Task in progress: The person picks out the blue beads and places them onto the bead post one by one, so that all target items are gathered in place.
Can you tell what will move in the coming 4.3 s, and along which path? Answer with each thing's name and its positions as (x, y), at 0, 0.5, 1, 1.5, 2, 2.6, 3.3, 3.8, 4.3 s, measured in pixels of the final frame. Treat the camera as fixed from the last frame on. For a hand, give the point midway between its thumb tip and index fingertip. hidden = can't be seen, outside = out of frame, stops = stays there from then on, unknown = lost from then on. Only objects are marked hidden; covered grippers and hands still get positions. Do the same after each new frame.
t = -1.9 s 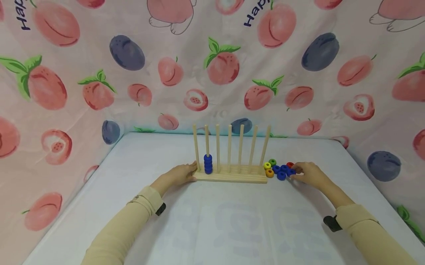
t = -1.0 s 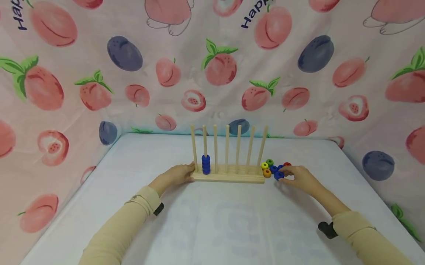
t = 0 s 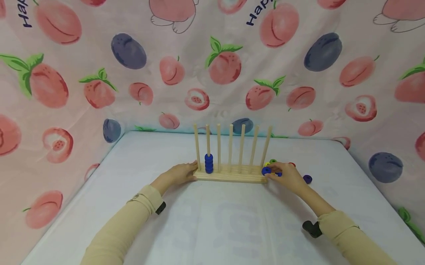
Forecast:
blue bead: (266, 171) (257, 172) (248, 172) (236, 169) (226, 163) (217, 157) (214, 142) (211, 132) (210, 126)
right hand: (267, 171) (258, 173) (249, 173) (235, 168) (226, 164) (217, 157) (214, 143) (211, 133) (209, 126)

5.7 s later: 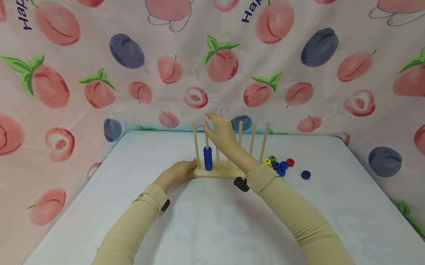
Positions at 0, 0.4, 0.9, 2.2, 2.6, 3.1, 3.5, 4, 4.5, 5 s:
right hand: (206, 119) (206, 122) (207, 121) (229, 143) (244, 146) (260, 152) (268, 155) (277, 158) (280, 162) (281, 164)

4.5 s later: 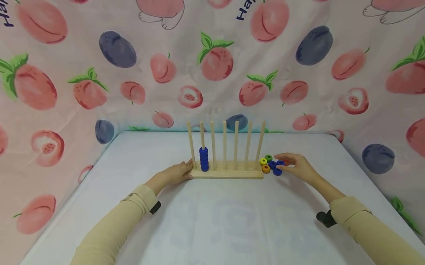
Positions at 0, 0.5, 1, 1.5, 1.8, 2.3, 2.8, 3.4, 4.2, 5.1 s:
blue bead: (278, 172) (278, 172) (278, 172) (278, 172) (277, 170) (279, 171) (277, 172) (268, 175) (260, 176) (247, 175)
right hand: (276, 161) (278, 163) (278, 168) (278, 171) (277, 172) (279, 171) (277, 172) (268, 175) (260, 175) (248, 174)

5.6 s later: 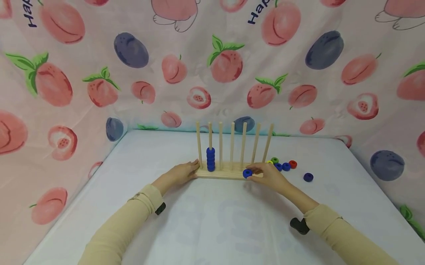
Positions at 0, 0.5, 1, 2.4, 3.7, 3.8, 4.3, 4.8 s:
blue bead: (248, 173) (240, 171) (233, 162) (213, 126) (209, 123) (210, 146) stops
right hand: (247, 173) (240, 172) (233, 164) (214, 126) (210, 119) (210, 119) (211, 121) (214, 125)

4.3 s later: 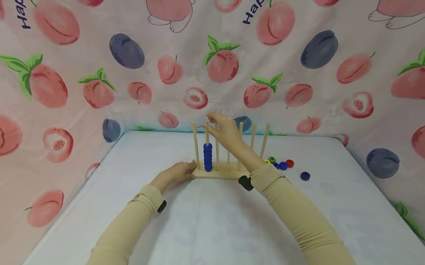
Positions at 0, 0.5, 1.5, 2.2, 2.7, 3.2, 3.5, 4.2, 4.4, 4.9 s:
right hand: (207, 121) (210, 125) (220, 144) (245, 164) (267, 161) (279, 163) stops

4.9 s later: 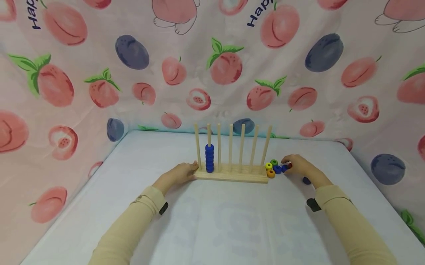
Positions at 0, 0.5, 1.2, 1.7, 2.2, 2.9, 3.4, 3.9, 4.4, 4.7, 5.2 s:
blue bead: (284, 168) (284, 164) (269, 171) (252, 174) (242, 171) (238, 167) (238, 165) (238, 160) (234, 157) (232, 156) (228, 150)
right hand: (283, 168) (283, 165) (268, 173) (251, 174) (241, 172) (237, 167) (237, 165) (237, 160) (232, 155) (230, 155) (226, 150)

